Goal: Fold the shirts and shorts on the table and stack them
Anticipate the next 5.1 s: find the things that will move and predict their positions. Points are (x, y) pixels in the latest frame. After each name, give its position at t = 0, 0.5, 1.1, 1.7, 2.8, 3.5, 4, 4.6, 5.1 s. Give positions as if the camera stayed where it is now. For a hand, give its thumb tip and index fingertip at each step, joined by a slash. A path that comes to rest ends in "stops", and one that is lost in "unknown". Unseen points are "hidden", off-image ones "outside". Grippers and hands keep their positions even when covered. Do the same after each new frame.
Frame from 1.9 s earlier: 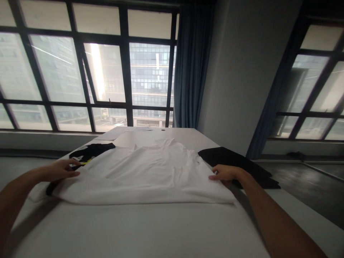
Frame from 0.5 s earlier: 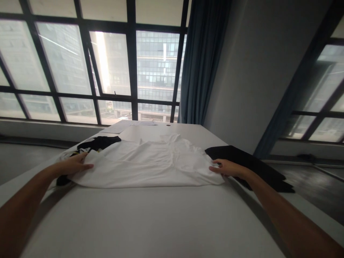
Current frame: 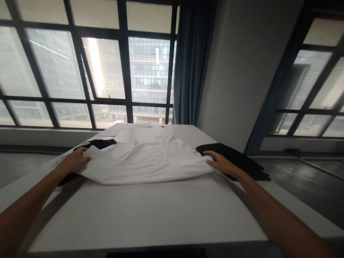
white T-shirt: (149, 161) (150, 166) (146, 167) (142, 165) (144, 172) (136, 173) (140, 172) (146, 173) (149, 169)
left hand: (89, 156)/(86, 152) (76, 178)/(77, 171) (121, 148)/(119, 146) (116, 143)/(117, 143) (88, 158)/(94, 159) (170, 179)/(170, 174) (174, 173)/(175, 174) (139, 158)/(138, 157) (137, 158)/(135, 156)
right hand: (206, 161)/(203, 153) (211, 178)/(211, 173) (175, 145)/(175, 145) (171, 140)/(170, 137) (204, 173)/(204, 173) (198, 173)/(201, 169) (201, 169)/(200, 168) (196, 167)/(204, 164) (190, 141)/(188, 136)

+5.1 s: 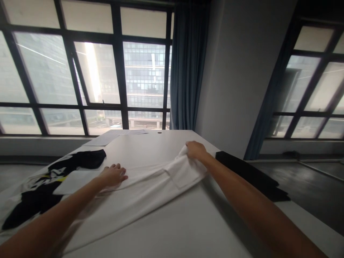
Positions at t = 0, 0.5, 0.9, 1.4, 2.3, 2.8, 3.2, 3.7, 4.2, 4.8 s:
white T-shirt: (141, 190) (147, 178) (143, 188) (154, 196) (160, 203) (159, 189) (156, 179) (157, 183) (156, 173) (155, 169)
left hand: (126, 175)/(125, 172) (124, 186)/(124, 181) (115, 211)/(109, 210) (147, 193)/(148, 188) (148, 187)/(143, 190) (145, 155)/(140, 155) (137, 144)/(137, 145) (153, 164)/(148, 158) (151, 152)/(148, 148) (151, 154)/(149, 151)
right hand: (190, 153)/(187, 147) (164, 170)/(171, 167) (155, 173)/(159, 165) (174, 177)/(173, 171) (178, 203)/(178, 189) (171, 156)/(174, 151) (173, 145)/(171, 144) (161, 162)/(164, 157) (160, 151)/(163, 148) (159, 152)/(161, 150)

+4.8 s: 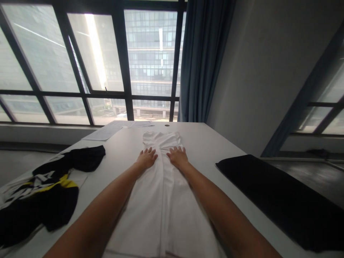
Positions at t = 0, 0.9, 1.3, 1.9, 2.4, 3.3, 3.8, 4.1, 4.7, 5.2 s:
white T-shirt: (162, 176) (163, 207) (167, 221) (162, 221) (165, 225) (168, 205) (167, 211) (166, 226) (161, 206) (161, 205)
left hand: (158, 156)/(155, 151) outside outside outside outside outside/(137, 230) (118, 257)/(129, 248) outside (119, 223)/(120, 196) (123, 224)/(128, 199)
right hand: (167, 154)/(170, 150) outside outside outside outside (207, 250)/(198, 210) (229, 253)/(206, 231) outside/(211, 248) (202, 206)/(200, 192) (207, 225)/(198, 208)

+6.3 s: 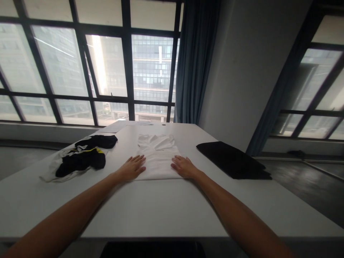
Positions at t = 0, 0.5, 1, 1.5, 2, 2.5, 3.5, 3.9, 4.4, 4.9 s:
white T-shirt: (158, 157) (158, 167) (158, 169) (156, 167) (160, 167) (159, 169) (159, 162) (159, 158) (159, 153) (159, 154)
left hand: (145, 166)/(146, 159) (145, 179)/(142, 172) (144, 151)/(142, 150) (141, 141)/(142, 138) (143, 135)/(144, 136) (153, 146)/(149, 142) (151, 146)/(148, 142) (154, 147)/(151, 144) (141, 154)/(141, 148) (132, 173)/(141, 168)
right hand: (171, 165)/(172, 160) (170, 173)/(175, 172) (168, 152)/(172, 154) (165, 143)/(168, 139) (172, 141)/(169, 140) (172, 147)/(171, 146) (164, 145)/(168, 142) (162, 146)/(166, 143) (177, 154)/(178, 150) (188, 164)/(181, 159)

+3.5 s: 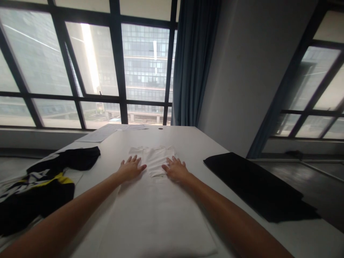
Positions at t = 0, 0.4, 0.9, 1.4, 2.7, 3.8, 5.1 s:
white T-shirt: (156, 190) (155, 181) (155, 185) (156, 208) (156, 225) (166, 246) (161, 244)
left hand: (145, 165)/(141, 158) (148, 167)/(144, 160) (130, 182)/(130, 170) (107, 238)/(125, 217) (120, 210)/(120, 185) (122, 237)/(98, 240) (124, 201)/(120, 202)
right hand: (162, 165)/(168, 158) (160, 165)/(165, 158) (182, 180)/(181, 172) (199, 199)/(188, 189) (187, 197)/(187, 181) (199, 218)/(218, 227) (189, 200)/(195, 192)

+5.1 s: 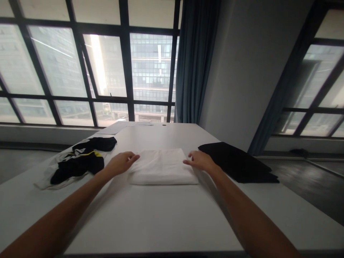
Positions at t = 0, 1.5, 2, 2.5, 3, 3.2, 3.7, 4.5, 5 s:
white T-shirt: (162, 166) (162, 161) (233, 154) (230, 154) (233, 157) stops
black shirt with yellow and white print: (83, 159) (83, 159) (83, 159) (83, 159) (115, 154) (148, 163) (147, 164) (151, 169) (150, 158)
left hand: (141, 158)/(137, 163) (135, 161)/(136, 159) (136, 163)/(135, 159) (112, 155)/(107, 149) (137, 158)/(135, 161) (152, 176)/(155, 171) (131, 169)/(132, 158) (143, 178)/(147, 166) (131, 166)/(130, 159)
right hand: (182, 163)/(187, 161) (175, 140)/(176, 141) (247, 145)/(257, 140) (207, 154)/(213, 154) (190, 154)/(190, 151) (187, 163)/(184, 153) (167, 170)/(165, 166) (178, 164)/(174, 160) (183, 158)/(184, 157)

